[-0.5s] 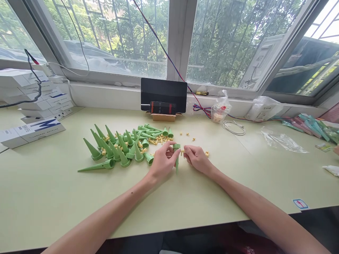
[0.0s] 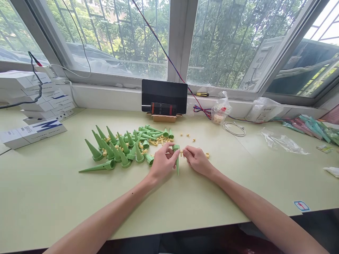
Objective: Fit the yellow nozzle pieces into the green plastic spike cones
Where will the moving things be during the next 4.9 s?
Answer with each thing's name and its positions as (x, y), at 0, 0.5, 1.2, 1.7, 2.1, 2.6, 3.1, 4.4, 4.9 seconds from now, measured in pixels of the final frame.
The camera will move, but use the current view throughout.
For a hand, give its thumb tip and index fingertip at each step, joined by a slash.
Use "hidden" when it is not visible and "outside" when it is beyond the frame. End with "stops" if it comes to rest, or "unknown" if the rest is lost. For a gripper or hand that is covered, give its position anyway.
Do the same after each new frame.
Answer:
left hand: (181, 151)/(177, 147) (184, 153)/(181, 145) (184, 155)/(176, 150) stops

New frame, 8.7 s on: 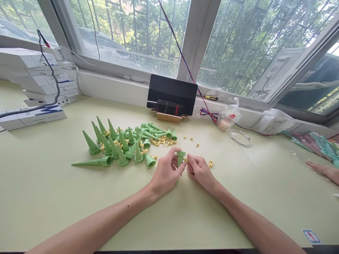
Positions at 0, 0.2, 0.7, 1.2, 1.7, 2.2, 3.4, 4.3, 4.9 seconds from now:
green spike cone: (181, 160) (181, 160) (180, 160) (181, 160) (179, 158) (179, 158) (178, 159) (177, 166) (180, 154)
left hand: (187, 163)/(184, 156) (187, 163)/(184, 156) (186, 162)/(184, 155) (186, 163)/(184, 155) (187, 157)/(182, 152) (187, 160)/(182, 151) (188, 161)/(183, 151) (186, 157)/(188, 167) (185, 159)/(186, 155)
right hand: (188, 154)/(195, 171) (188, 154)/(195, 170) (187, 154)/(195, 168) (187, 154)/(196, 168) (191, 149)/(192, 164) (188, 154)/(189, 163) (187, 154)/(189, 164) (186, 157)/(191, 169) (189, 152)/(191, 165)

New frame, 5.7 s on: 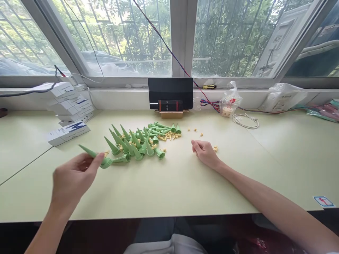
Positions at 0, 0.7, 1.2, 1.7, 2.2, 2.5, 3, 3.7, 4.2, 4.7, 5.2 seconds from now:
green spike cone: (99, 157) (128, 161) stops
yellow nozzle piece: (106, 154) (132, 156) stops
green spike cone: (119, 160) (116, 161) (115, 162) (131, 124) (191, 145) (191, 150) (191, 152) (192, 148) (192, 152) stops
bunch of green cones with yellow nozzles: (133, 145) (133, 145) (133, 145) (133, 145) (133, 145) (133, 145) (133, 145) (133, 145) (133, 145) (133, 145) (125, 145)
left hand: (103, 156)/(102, 158) (128, 166)/(123, 158) (111, 168)/(109, 169) (132, 133)/(131, 128) (190, 155)/(193, 153) (186, 152)/(189, 153) (182, 151)/(182, 157) (188, 162)/(189, 168) (129, 134)/(133, 136) (97, 133)/(110, 120) (101, 131)/(119, 127)
right hand: (192, 140)/(196, 153) (191, 141)/(196, 154) (190, 142)/(195, 154) (190, 142)/(193, 153) (189, 142)/(187, 138) (189, 141)/(189, 141) (188, 143)/(187, 142) (189, 146)/(185, 142) (162, 161)/(163, 139) (138, 164)/(146, 129) (135, 165)/(143, 131)

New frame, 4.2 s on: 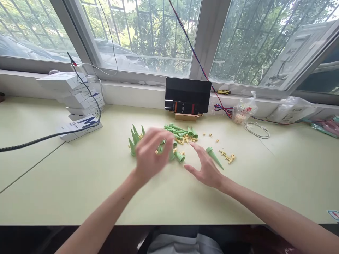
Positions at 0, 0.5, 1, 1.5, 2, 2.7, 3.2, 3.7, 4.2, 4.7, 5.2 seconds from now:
green spike cone: (152, 163) (152, 163) (152, 163) (148, 167) (147, 168) (140, 174) stops
yellow nozzle piece: (154, 157) (154, 157) (154, 157) (149, 160) (147, 160) (139, 166) stops
bunch of green cones with yellow nozzles: (139, 140) (139, 140) (148, 146) (147, 148) (148, 149) (144, 151) (147, 152) stops
left hand: (171, 139)/(173, 141) (127, 132)/(133, 119) (127, 130)/(139, 125) (142, 147)/(143, 129) (145, 147)/(143, 134) (141, 147)/(140, 136) (129, 141)/(136, 131) (124, 138)/(135, 131) (126, 138)/(135, 131) stops
right hand: (187, 165)/(189, 143) (161, 166)/(169, 131) (158, 167)/(165, 132) (154, 164)/(165, 134) (154, 164)/(165, 134) (147, 167)/(158, 137) (160, 134)/(162, 125) (153, 129)/(153, 129) (166, 137)/(162, 138) (166, 137)/(165, 139) (163, 138)/(166, 139)

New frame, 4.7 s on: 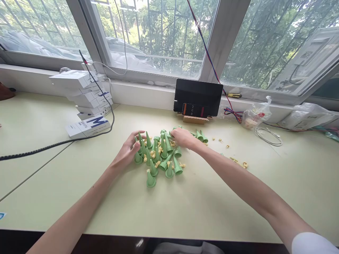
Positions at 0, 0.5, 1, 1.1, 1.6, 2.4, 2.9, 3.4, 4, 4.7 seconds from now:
bunch of empty green cones: (198, 136) (198, 136) (198, 136) (198, 136) (198, 136) (198, 136) (198, 136) (185, 134) (192, 136) (199, 137)
green spike cone: hidden (167, 134) (169, 135) (168, 135) (167, 131) (198, 140) (196, 143) hidden hidden hidden
left hand: (140, 142)/(146, 133) (141, 141)/(146, 133) (141, 141)/(146, 133) (141, 141)/(146, 133) (141, 141)/(146, 133) (144, 143)/(144, 131) (145, 144)/(143, 130) (146, 146)/(143, 130) stops
right hand: (175, 140)/(175, 141) (172, 141)/(175, 141) (175, 143)/(174, 142) (175, 143)/(174, 141) (177, 137)/(174, 140) (201, 148)/(204, 151) (197, 148)/(201, 150) (176, 140)/(175, 137) (174, 136)/(173, 134) (182, 141)/(180, 139)

